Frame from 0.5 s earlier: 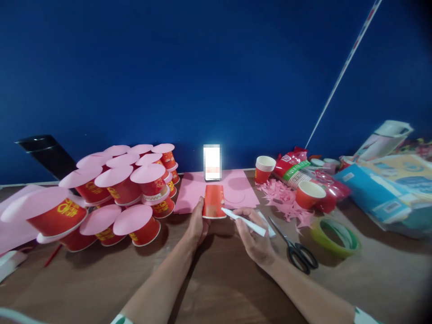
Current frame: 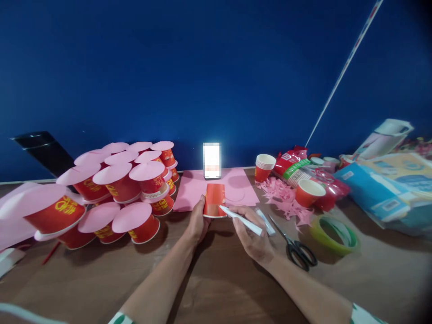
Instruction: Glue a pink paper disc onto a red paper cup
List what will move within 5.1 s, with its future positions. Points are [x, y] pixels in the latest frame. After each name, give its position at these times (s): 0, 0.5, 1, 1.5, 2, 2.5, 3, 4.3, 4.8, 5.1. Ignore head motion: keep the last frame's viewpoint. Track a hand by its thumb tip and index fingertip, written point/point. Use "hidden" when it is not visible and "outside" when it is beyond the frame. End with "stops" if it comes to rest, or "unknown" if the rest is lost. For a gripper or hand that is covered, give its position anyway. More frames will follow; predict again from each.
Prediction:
red paper cup: [215, 200] [216, 200] [215, 200] [216, 201] [216, 201] [216, 200] [215, 199] [214, 200] [203, 220] [202, 221]
white pen: [242, 220] [244, 220] [241, 219] [242, 219] [239, 221] [239, 220] [245, 212] [239, 218] [227, 227] [226, 231]
left hand: [206, 194]/[214, 193] [206, 194]/[215, 192] [207, 194]/[215, 193] [208, 194]/[216, 195] [207, 194]/[216, 196] [206, 194]/[216, 196] [204, 194]/[215, 195] [206, 202]/[209, 195] [190, 225]/[196, 216] unknown
right hand: [236, 217]/[230, 212] [238, 217]/[232, 212] [237, 216]/[230, 214] [237, 216]/[230, 212] [234, 219]/[227, 216] [235, 218]/[228, 216] [238, 211]/[234, 198] [235, 216]/[227, 201] [230, 234]/[220, 215] [230, 242]/[218, 221]

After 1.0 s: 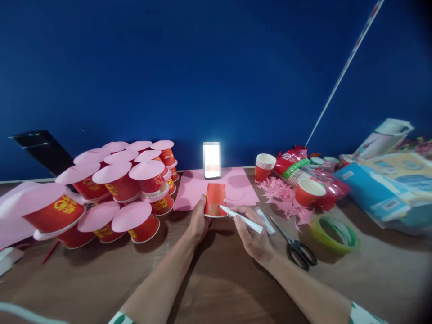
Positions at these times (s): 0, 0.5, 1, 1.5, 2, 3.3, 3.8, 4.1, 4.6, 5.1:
red paper cup: [215, 200] [216, 200] [217, 200] [216, 200] [215, 198] [214, 200] [203, 219] [202, 221] [199, 223] [199, 224]
white pen: [242, 219] [242, 219] [239, 221] [239, 220] [245, 211] [239, 217] [227, 226] [226, 230] stops
left hand: [207, 194]/[215, 193] [208, 194]/[216, 194] [207, 194]/[216, 196] [206, 194]/[216, 195] [204, 193]/[215, 195] [206, 201]/[210, 194] [190, 224]/[196, 215] unknown
right hand: [237, 215]/[230, 213] [237, 215]/[231, 212] [234, 218]/[228, 216] [235, 218]/[228, 216] [239, 210]/[235, 197] [235, 216]/[228, 201] [230, 234]/[220, 214] [230, 241]/[218, 220] [229, 241]/[220, 224] [229, 241]/[219, 224]

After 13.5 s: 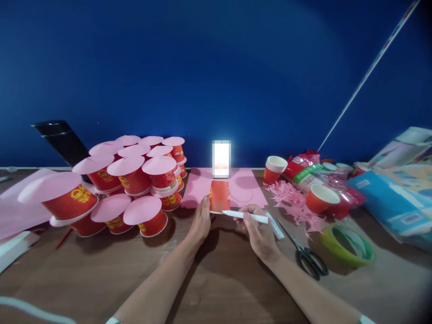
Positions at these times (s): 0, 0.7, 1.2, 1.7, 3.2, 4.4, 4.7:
red paper cup: [220, 196] [220, 197] [221, 198] [222, 198] [220, 197] [219, 202] [220, 207]
right hand: [244, 211]/[240, 214] [244, 211]/[240, 214] [244, 211]/[241, 215] [246, 212]/[242, 215] [252, 209]/[247, 208] [250, 217]/[244, 207] [249, 217]/[245, 211]

